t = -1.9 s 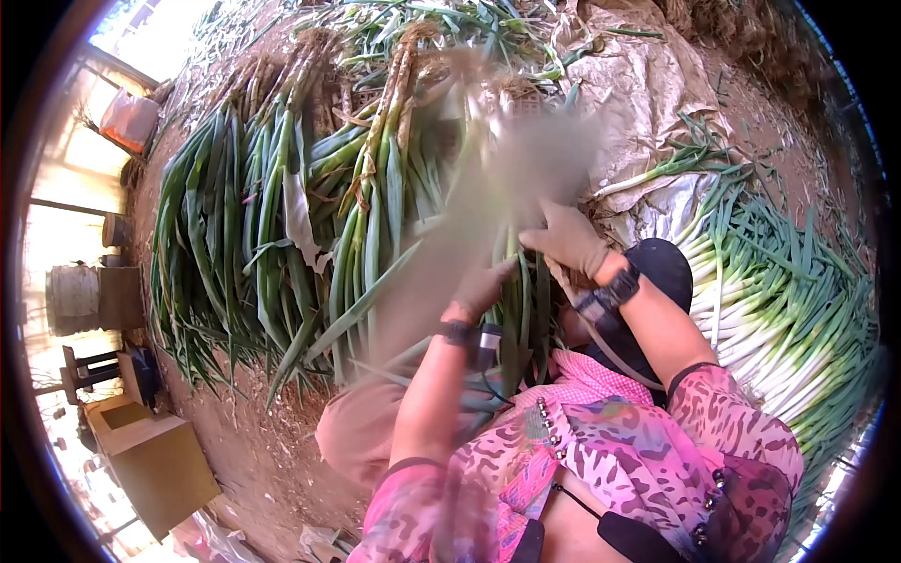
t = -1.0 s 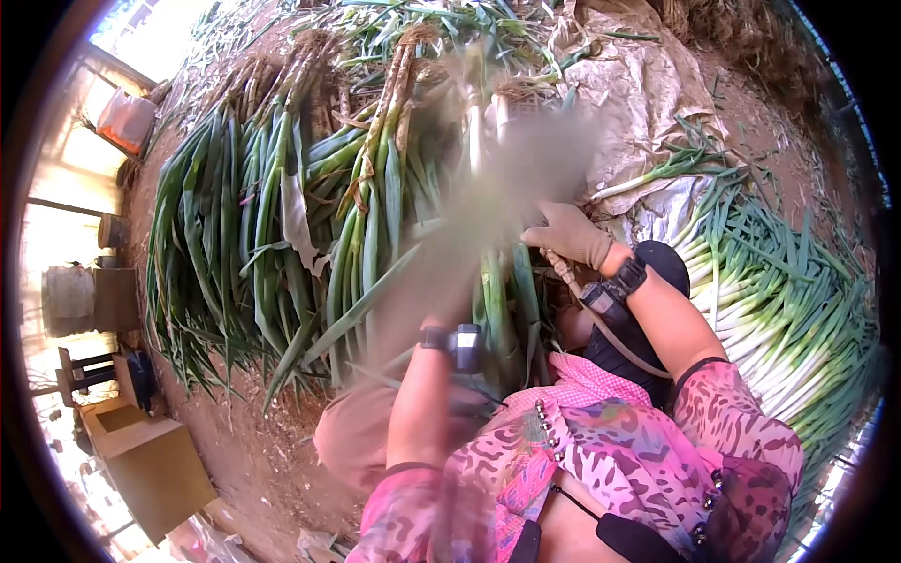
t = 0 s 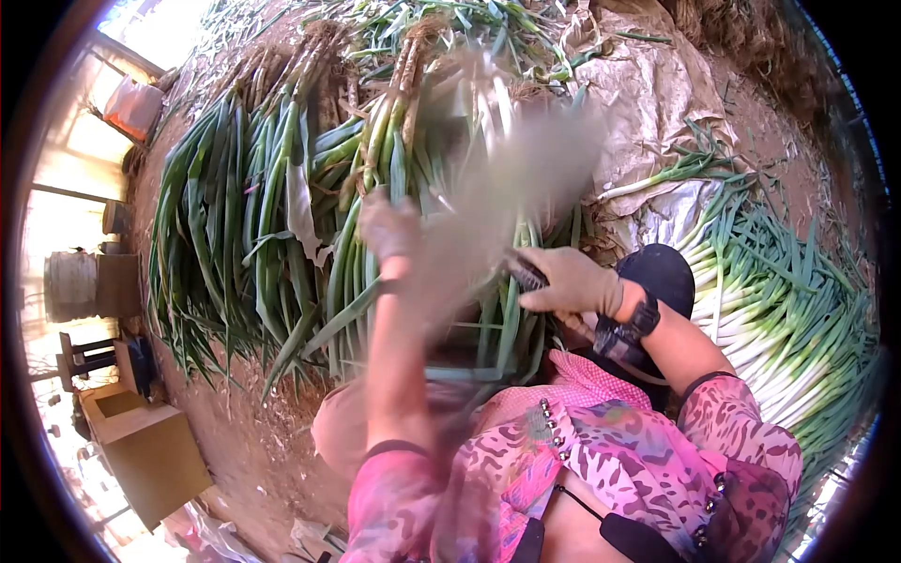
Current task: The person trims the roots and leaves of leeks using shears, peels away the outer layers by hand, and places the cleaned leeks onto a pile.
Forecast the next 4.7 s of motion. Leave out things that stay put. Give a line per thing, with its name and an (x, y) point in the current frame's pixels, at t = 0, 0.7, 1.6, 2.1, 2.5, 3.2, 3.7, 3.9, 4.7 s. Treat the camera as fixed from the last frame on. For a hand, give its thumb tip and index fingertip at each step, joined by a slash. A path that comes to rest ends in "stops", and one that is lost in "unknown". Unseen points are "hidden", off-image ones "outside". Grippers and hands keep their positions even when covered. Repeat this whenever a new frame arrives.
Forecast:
air nozzle tool with hose: (524, 270) (535, 261) (525, 209) (523, 209) (530, 205) (514, 239) (531, 252) (533, 267) (523, 241)
small bunch of leeks: (386, 180) (423, 174) (442, 179) (442, 181) (444, 178) (428, 184) (434, 186) (435, 191) (437, 193)
left hand: (412, 200)/(386, 195) (445, 190)/(427, 193) (482, 221)/(462, 217) (482, 243)/(460, 232) (481, 275)/(476, 263) (443, 227)/(426, 215) (493, 234)/(489, 220) (498, 240)/(492, 223) (501, 246)/(487, 240)
right hand: (525, 294)/(517, 249) (523, 283)/(526, 259) (495, 189)/(506, 183) (490, 180)/(504, 173) (498, 175)/(514, 168) (501, 236)/(513, 232) (521, 275)/(528, 252) (530, 293)/(538, 270) (514, 255)/(526, 235)

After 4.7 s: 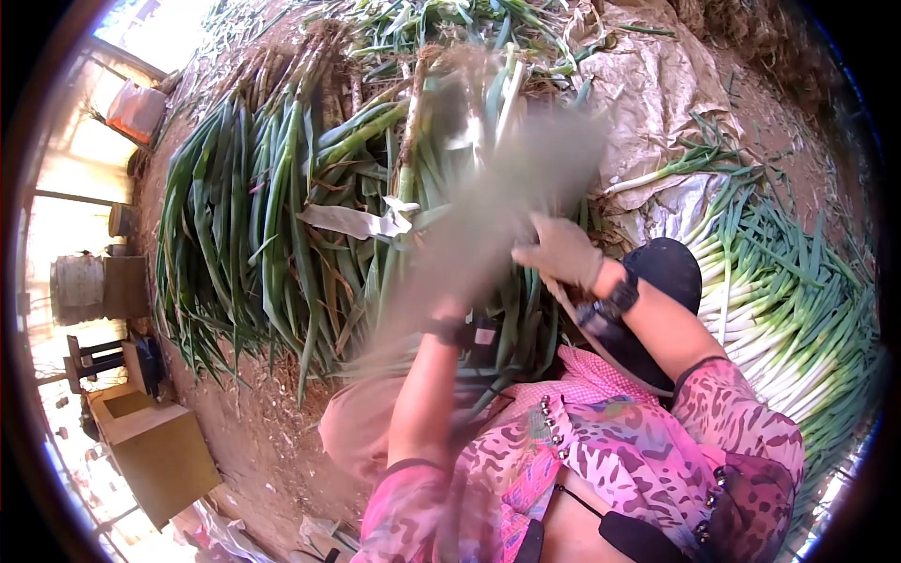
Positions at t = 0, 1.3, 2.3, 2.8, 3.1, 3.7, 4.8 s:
air nozzle tool with hose: (527, 236) (518, 215) (500, 286) (511, 264) (510, 225) (515, 241) (563, 217)
small bunch of leeks: (439, 190) (458, 197) (428, 198) (442, 198) (450, 187) (449, 193) (462, 186)
left hand: (504, 241)/(491, 235) (520, 271)/(514, 274) (435, 215)/(420, 201) (481, 239)/(456, 207) (472, 240)/(467, 233) (458, 259)/(475, 257) (476, 224)/(466, 225)
right hand: (518, 250)/(529, 230) (487, 186)/(496, 173) (498, 306)/(503, 272) (505, 284)/(510, 249) (485, 214)/(491, 194) (503, 260)/(510, 236) (549, 217)/(569, 206)

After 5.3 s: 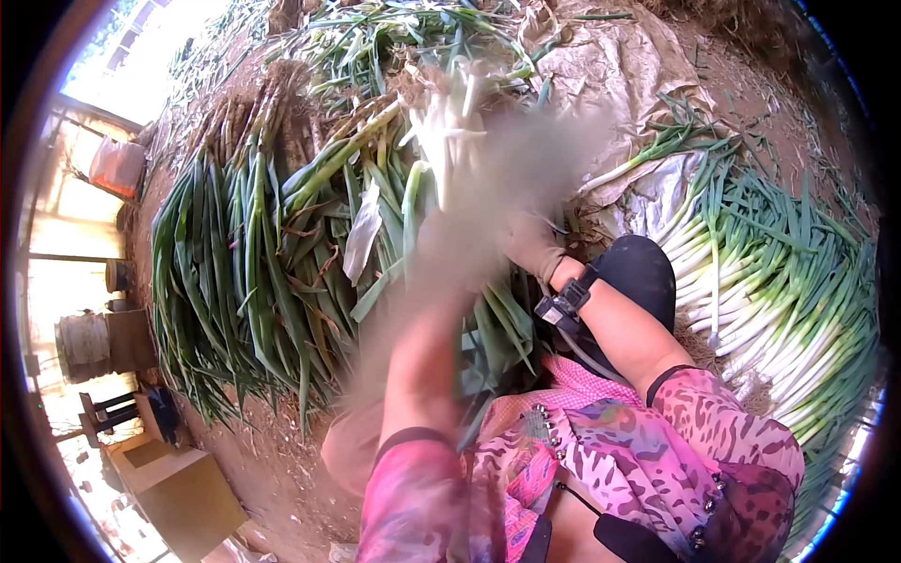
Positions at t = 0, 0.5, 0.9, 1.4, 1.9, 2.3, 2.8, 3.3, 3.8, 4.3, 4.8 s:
air nozzle tool with hose: (527, 246) (524, 239) (521, 233) (518, 225) stops
small bunch of leeks: (448, 208) (327, 288) (296, 294) (299, 310) (284, 333) (298, 320) (273, 319) (280, 326) (308, 338) (351, 303) (347, 277)
slender leek: hidden (445, 142) (445, 142) (445, 142) (445, 142) (451, 148) (321, 208) hidden hidden hidden hidden
left hand: (471, 221)/(453, 221) (317, 281)/(353, 272) (304, 284)/(314, 275) (286, 292)/(298, 272) (252, 308)/(270, 297) (281, 297)/(296, 283) (264, 296)/(300, 280) (305, 333)/(314, 302) (343, 376)/(356, 318) (371, 324)/(360, 297) (389, 284)/(361, 276)
right hand: (496, 228)/(500, 215) (455, 207)/(463, 192) (419, 198)/(436, 175) (347, 327)/(352, 323) (415, 256)/(419, 249) (435, 177)/(453, 175) (336, 278)/(345, 263) (289, 282)/(276, 197) (282, 301)/(298, 250) outside (283, 174)/(269, 156)

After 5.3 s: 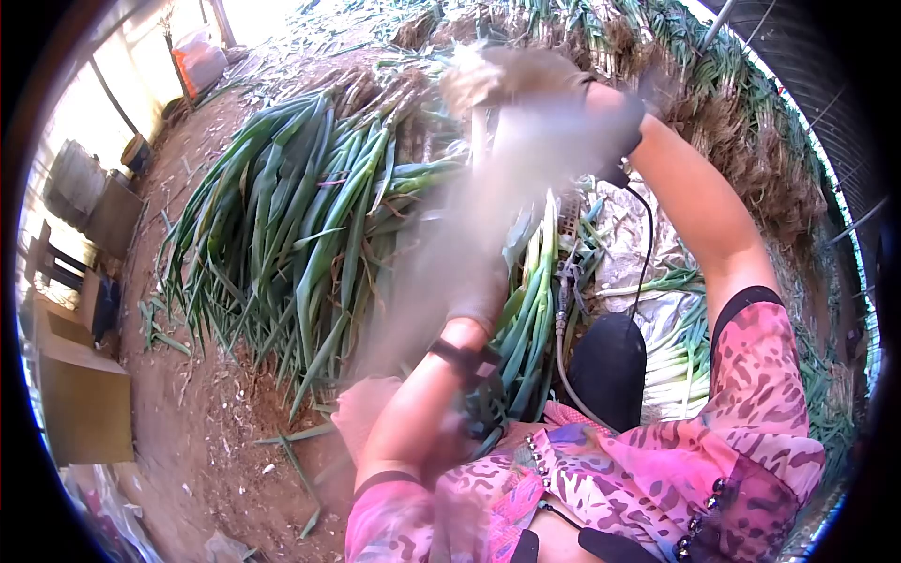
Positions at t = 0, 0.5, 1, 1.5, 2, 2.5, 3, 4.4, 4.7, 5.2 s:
small bunch of leeks: (481, 232) (482, 232) (494, 225) (419, 251) (313, 128) outside (657, 231) (790, 414) (753, 453) (746, 434)
loose outer leek skin: (481, 84) (545, 65) (510, 72) (508, 269) hidden hidden hidden hidden hidden hidden
left hand: (504, 260)/(481, 247) (500, 267)/(477, 254) (511, 267)/(488, 252) (443, 235)/(439, 224) (341, 98)/(336, 82) unknown
right hand: (483, 91)/(503, 68) (531, 25)/(533, 24) (532, 55)/(540, 59) (547, 306)/(541, 290) (490, 163)/(480, 128) (544, 385)/(534, 372) (763, 300)/(774, 258) (783, 420)/(786, 419) (745, 454)/(744, 460) (734, 455)/(729, 467)

